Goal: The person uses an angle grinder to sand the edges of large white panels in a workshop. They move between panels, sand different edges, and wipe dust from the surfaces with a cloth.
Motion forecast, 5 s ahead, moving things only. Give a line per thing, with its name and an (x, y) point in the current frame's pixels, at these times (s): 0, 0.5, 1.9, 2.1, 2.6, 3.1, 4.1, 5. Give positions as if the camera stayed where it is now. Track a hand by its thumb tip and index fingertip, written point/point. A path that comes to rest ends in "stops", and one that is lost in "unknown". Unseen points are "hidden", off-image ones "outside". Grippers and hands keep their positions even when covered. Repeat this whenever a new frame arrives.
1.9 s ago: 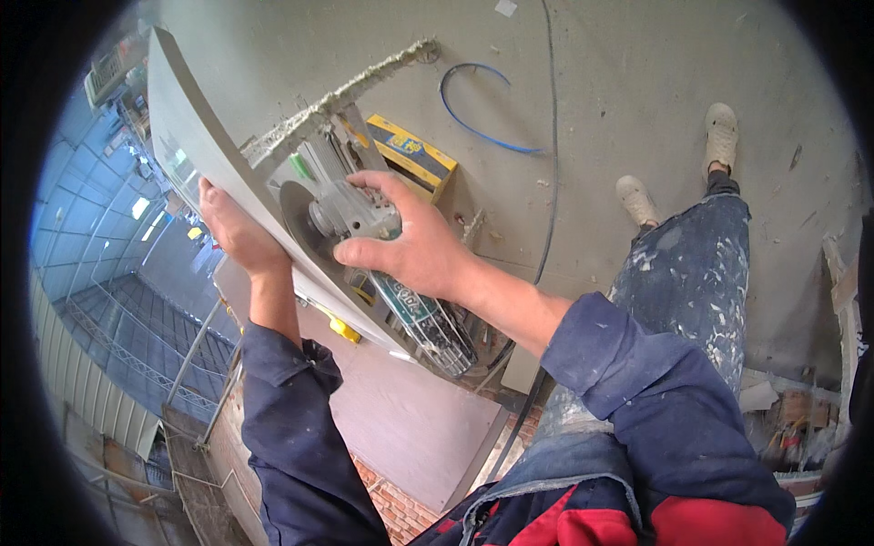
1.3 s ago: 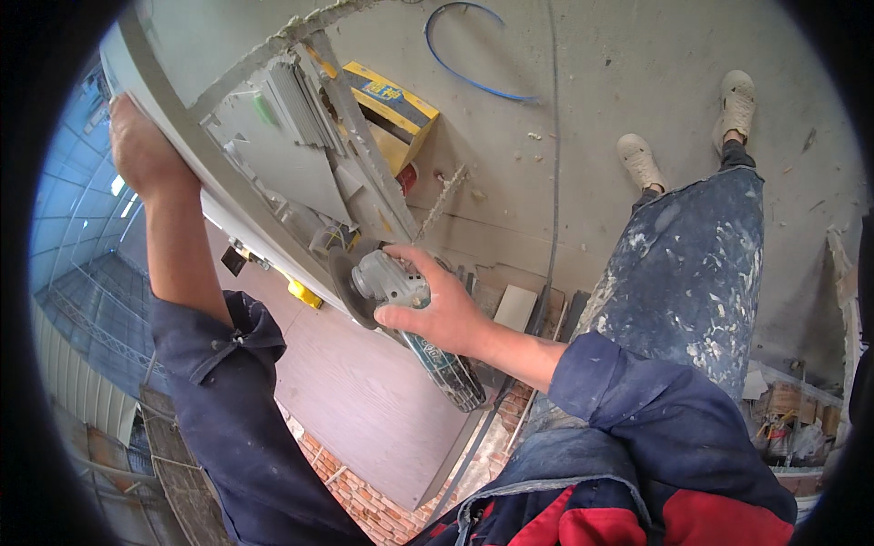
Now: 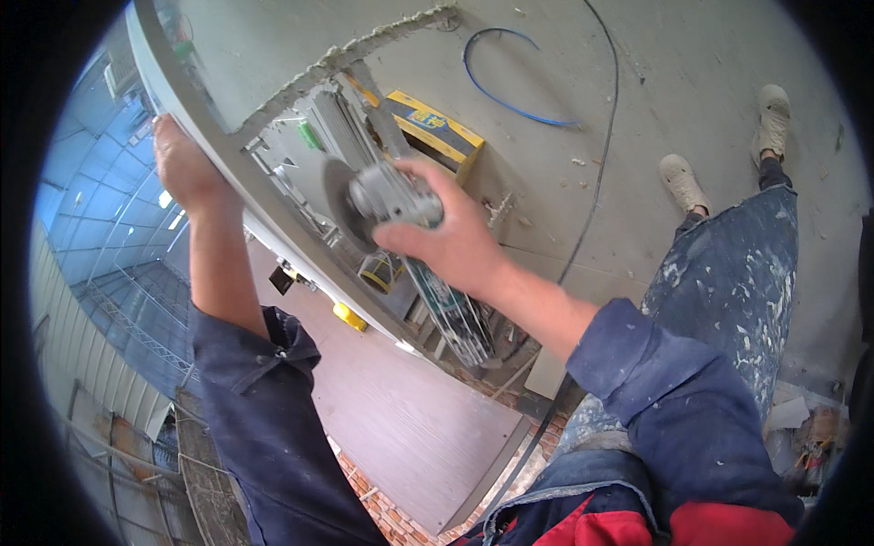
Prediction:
teal and silver corded angle grinder: (414, 253) (262, 90) (392, 254) (415, 289) (447, 320) (445, 328) hidden hidden
left hand: (177, 116)/(201, 110) (176, 152)/(188, 127) (183, 132)/(197, 123) (203, 121)/(197, 116) (199, 108)/(193, 116) (208, 118)/(200, 106) (269, 162)/(250, 157) unknown
right hand: (383, 234)/(396, 165) (208, 48)/outside (381, 295)/(376, 196) (409, 328)/(403, 242) (441, 354)/(438, 287) (431, 346)/(434, 284) unknown

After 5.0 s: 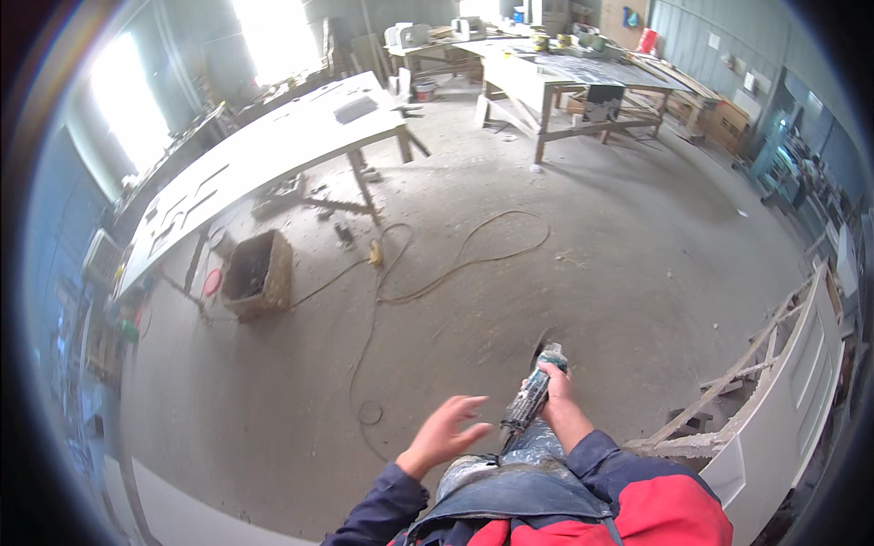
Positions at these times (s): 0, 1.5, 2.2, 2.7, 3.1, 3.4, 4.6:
teal and silver corded angle grinder: (537, 385) (537, 123) (456, 74) (404, 68) (363, 85) (361, 85) (346, 89)
left hand: (479, 428)/(476, 401) (487, 129)/(482, 131) (450, 99)/(445, 106) (399, 87)/(394, 93) (407, 86)/(404, 94) (411, 82)/(410, 90) (457, 100)/(459, 109)
right hand: (541, 362)/(548, 360) (539, 111)/(531, 118) (461, 71)/(458, 78) (411, 63)/(407, 71) (367, 81)/(369, 87) (372, 78)/(366, 86) (355, 87)/(350, 84)

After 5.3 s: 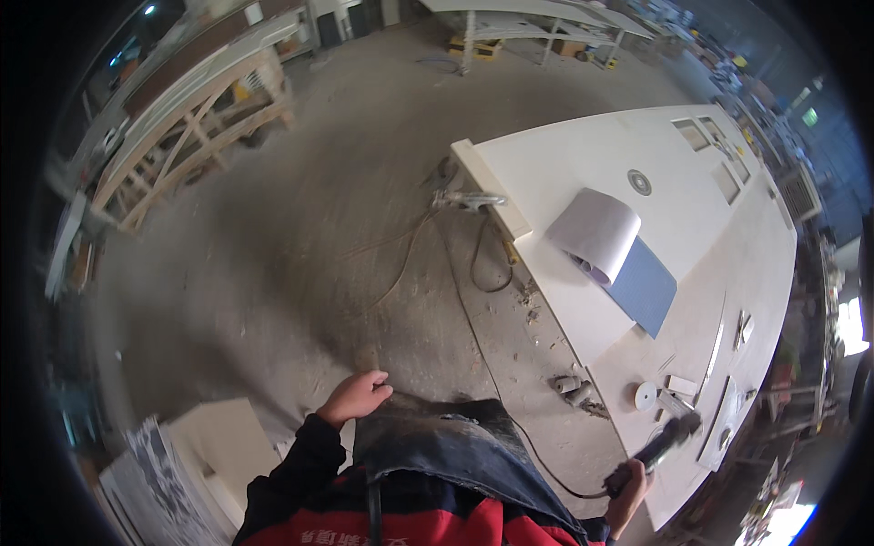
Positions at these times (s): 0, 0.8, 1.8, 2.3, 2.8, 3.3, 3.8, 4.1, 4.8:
teal and silver corded angle grinder: (655, 448) (267, 148) (378, 15) outside (567, 3) (619, 11) (643, 19) (658, 30) (668, 36)
left hand: (389, 391)/(385, 379) (259, 134)/(270, 136) (375, 9)/(381, 11) outside/(522, 0) (568, 1)/(570, 7) (620, 11)/(621, 16) (646, 20)/(645, 23) (660, 30)/(660, 33) (664, 38)/(662, 35)
right hand: (635, 458)/(633, 458) (332, 200)/(332, 187) (508, 101)/(509, 110) (558, 102)/(555, 110) (638, 53)/(635, 57) (665, 42)/(665, 44) (659, 49)/(659, 51) (666, 31)/(657, 33) (673, 36)/(668, 36)

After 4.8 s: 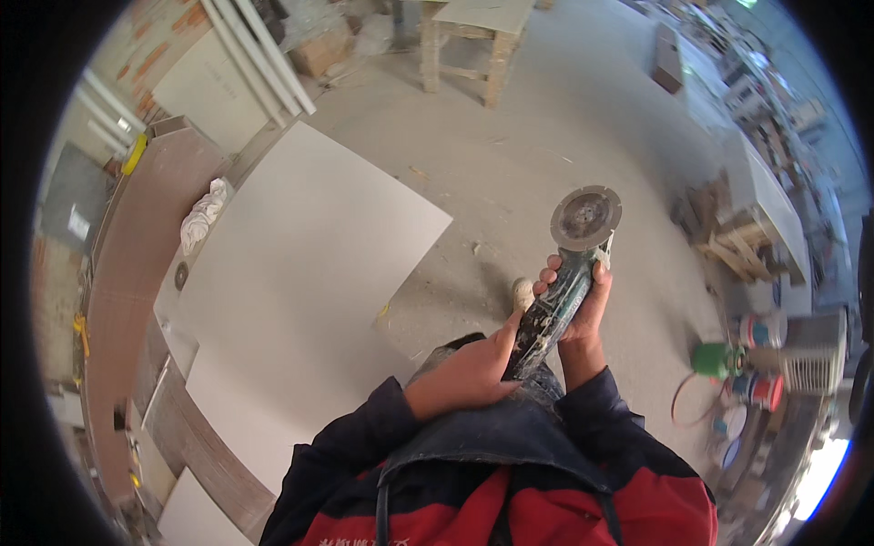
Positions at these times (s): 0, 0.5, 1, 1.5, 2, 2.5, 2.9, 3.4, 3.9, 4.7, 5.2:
teal and silver corded angle grinder: (563, 289) (563, 193) (515, 184) (519, 183) (542, 226) (500, 315) (420, 306) (405, 303) (368, 349) (346, 338) (345, 328)
white L-shaped notched panel: (294, 280) (294, 280) (295, 257) (295, 246) (317, 263) stops
left hand: (517, 384)/(516, 309) (514, 250)/(496, 220) (448, 268)/(446, 262) (466, 260)/(463, 253) (395, 293)/(383, 260) (317, 348)/(302, 326) (301, 340)/(289, 319) (297, 339)/(282, 318) (301, 337)/(283, 315) (299, 326)/(289, 306) (301, 325)/(292, 304)
right hand: (602, 264)/(564, 249) (567, 167)/(547, 178) (505, 163)/(498, 176) (513, 157)/(506, 176) (545, 192)/(525, 209) (510, 281)/(489, 293) (439, 275)/(415, 275) (423, 275)/(402, 269) (372, 336)/(365, 316) (336, 347)/(355, 322) (331, 340)/(352, 313)

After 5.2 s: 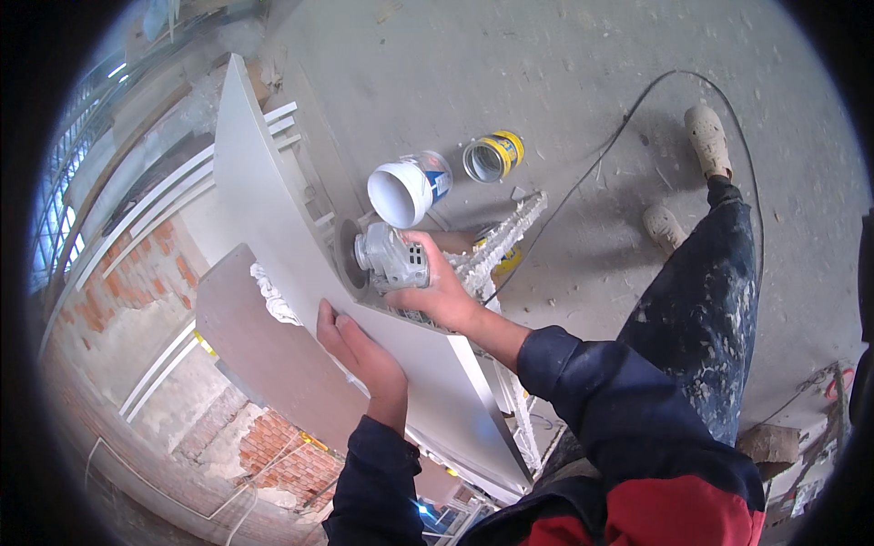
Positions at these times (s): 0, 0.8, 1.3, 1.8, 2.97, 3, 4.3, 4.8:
teal and silver corded angle grinder: (399, 265) (322, 122) (354, 150) (347, 156) (361, 164) (358, 157) (345, 158) (362, 169)
left hand: (342, 321)/(329, 302) (353, 331)/(336, 314) (354, 332)/(338, 319) (356, 331)/(338, 317) (357, 337)/(342, 318) stops
right hand: (390, 301)/(396, 235) (292, 114)/(317, 77) (316, 113)/(337, 106) (307, 138)/(335, 117) (317, 147)/(343, 118) (316, 140)/(342, 116) (309, 148)/(337, 112) (322, 145)/(348, 117)

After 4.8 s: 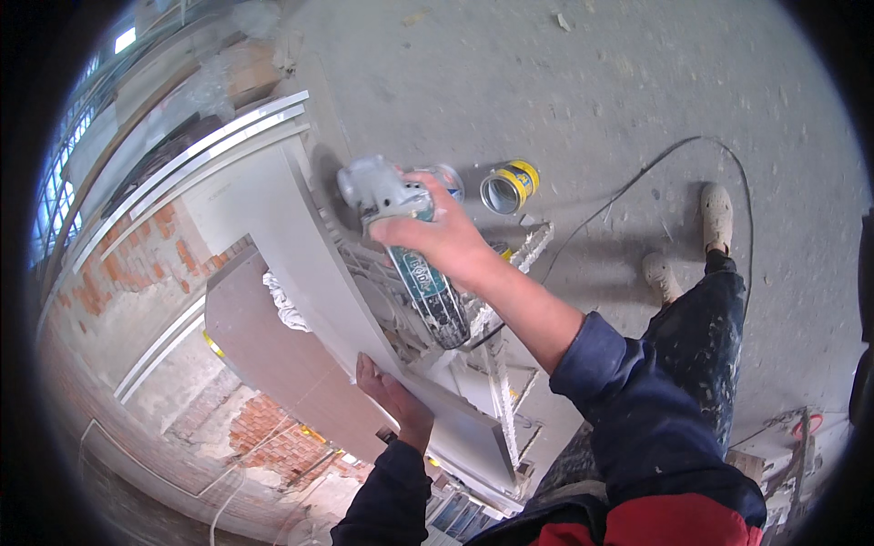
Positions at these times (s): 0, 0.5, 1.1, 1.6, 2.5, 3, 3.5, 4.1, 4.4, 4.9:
teal and silver corded angle grinder: (410, 250) (390, 227) (386, 203) (398, 235) (559, 311) (524, 352) (519, 357) (572, 375) (601, 393) (605, 401)
right hand: (375, 228)/(393, 181) (357, 200)/(373, 167) (355, 170)/(376, 147) (370, 215)/(386, 180) (507, 293)/(515, 275) (474, 360)/(496, 336) (471, 370)/(495, 339) (543, 399)/(542, 356) (574, 418)/(571, 374) (578, 416)/(577, 382)

